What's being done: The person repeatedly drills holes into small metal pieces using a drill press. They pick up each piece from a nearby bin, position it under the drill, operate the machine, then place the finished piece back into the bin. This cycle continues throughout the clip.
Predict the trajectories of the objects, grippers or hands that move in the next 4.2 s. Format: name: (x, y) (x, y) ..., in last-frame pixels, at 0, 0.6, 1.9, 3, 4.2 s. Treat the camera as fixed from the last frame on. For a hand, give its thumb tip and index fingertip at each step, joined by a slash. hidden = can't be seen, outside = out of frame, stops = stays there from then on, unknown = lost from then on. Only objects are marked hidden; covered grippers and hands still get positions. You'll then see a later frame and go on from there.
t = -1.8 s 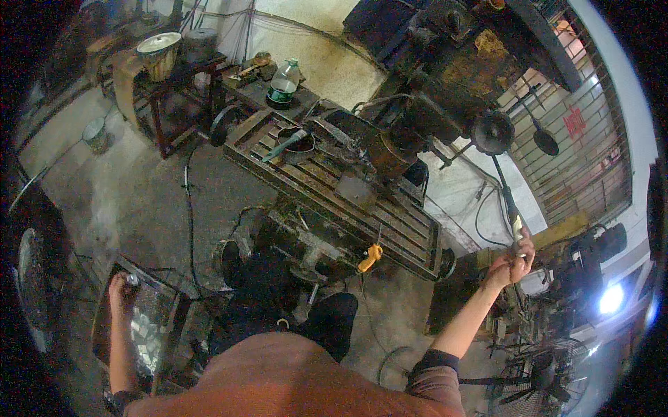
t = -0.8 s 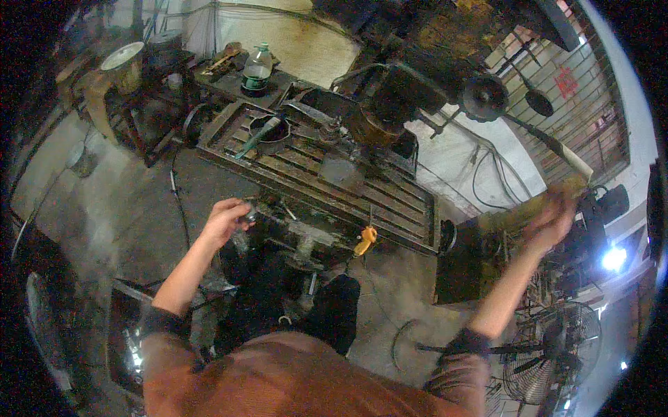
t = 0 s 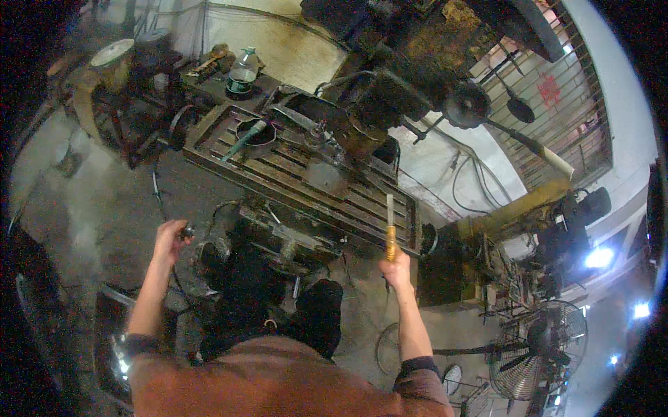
drill press feed lever with white grip: (532, 145) (532, 145) (532, 145) (493, 184) (493, 186)
yellow air blow gun: (391, 238) (340, 203) (349, 242) stops
green-handled brush: (243, 141) (243, 141) (243, 141) (243, 141) (322, 163)
small metal block: (188, 231) (204, 234) (334, 159) (327, 153) hidden
left hand: (183, 221)/(186, 224) (202, 221)/(204, 225) (331, 169)/(330, 158) (322, 159)/(320, 149) (315, 161)/(312, 157)
right hand: (381, 261)/(387, 249) (347, 227)/(350, 226) (371, 268)/(369, 260) (507, 238)/(508, 226) (504, 236)/(504, 226)

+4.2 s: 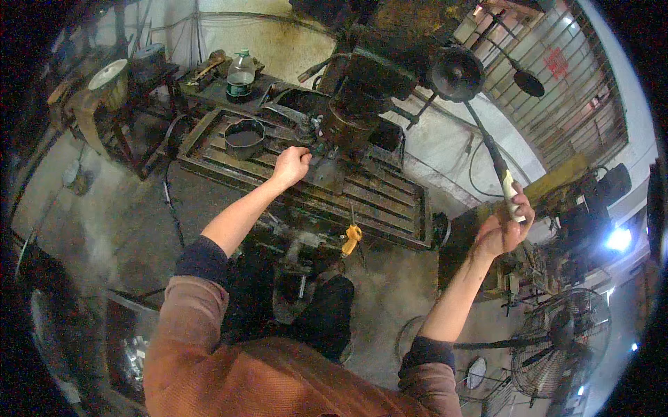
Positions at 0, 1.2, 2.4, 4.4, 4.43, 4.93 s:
drill press feed lever with white grip: (499, 165) (481, 171) (502, 156) (541, 109) stops
yellow air blow gun: (352, 239) (352, 239) (352, 239) (360, 236) (362, 237) (343, 198)
green-handled brush: (314, 156) (314, 164) (313, 167) (235, 142) stops
left hand: (308, 155)/(306, 151) (302, 169)/(300, 165) (295, 173)/(294, 161) (217, 155)/(213, 144) (215, 160)/(211, 150) (220, 204)/(216, 194)
right hand: (515, 222)/(516, 210) (490, 230)/(487, 223) (524, 215)/(520, 201) (347, 249)/(351, 237) (351, 249)/(358, 236) (353, 221)/(364, 218)

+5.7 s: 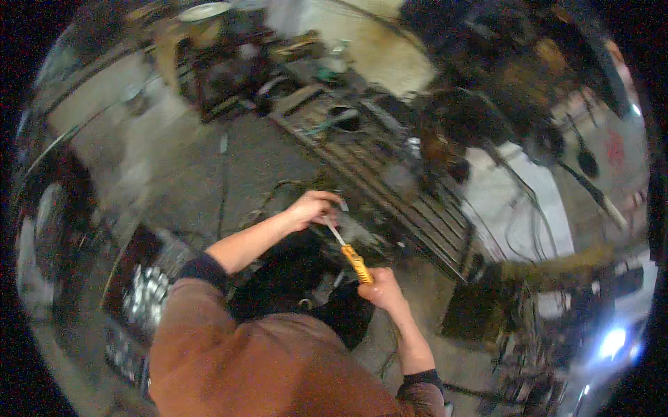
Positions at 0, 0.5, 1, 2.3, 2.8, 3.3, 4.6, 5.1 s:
drill press feed lever with white grip: (594, 192) (594, 192) (594, 192) (594, 192) (594, 192) (594, 192) (594, 192) (596, 206)
yellow air blow gun: (355, 262) (337, 261) (345, 262) (319, 285) (423, 227) (428, 234) (405, 250) (405, 250)
small metal block: (336, 212) (167, 224) hidden hidden hidden hidden hidden hidden
small metal block: hidden hidden (167, 282) (269, 230) (356, 191) (400, 173) hidden (404, 166)
left hand: (329, 209)/(338, 203) (174, 232)/(177, 221) (165, 298)/(165, 289) (269, 223)/(272, 222) (362, 188)/(357, 189) (398, 182)/(395, 168) (385, 157)/(384, 143) (403, 170)/(399, 161)
right hand: (361, 287)/(366, 283) (354, 286)/(343, 276) (356, 284)/(348, 273) (333, 306)/(338, 301) (412, 249)/(414, 248) (411, 251)/(411, 245) (437, 306)/(441, 301) (620, 248)/(623, 226)

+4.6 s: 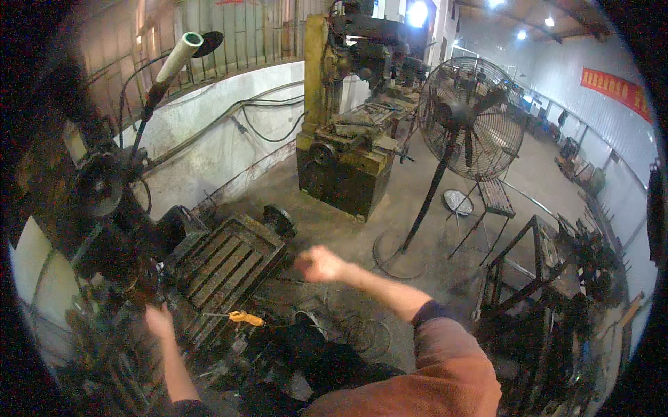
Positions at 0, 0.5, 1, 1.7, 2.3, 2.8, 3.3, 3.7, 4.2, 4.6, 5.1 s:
drill press feed lever with white grip: (157, 94) (171, 94) (188, 155) (196, 172) (208, 171) (215, 171) (218, 156) (225, 137) (219, 124) (229, 96) (210, 69)
left hand: (164, 304)/(151, 302) (175, 287)/(168, 288) (173, 285)/(167, 289) (167, 293)/(159, 289) outside outside outside outside outside outside outside
right hand: (308, 274)/(304, 267) (244, 34)/(233, 22) (256, 147)/(259, 131) (260, 180)/(263, 166) (262, 190)/(263, 179) (262, 192)/(271, 189) (266, 175)/(260, 170) (269, 138)/(256, 127) (278, 130)/(265, 107) (262, 69)/(253, 71) (266, 229)/(259, 232)

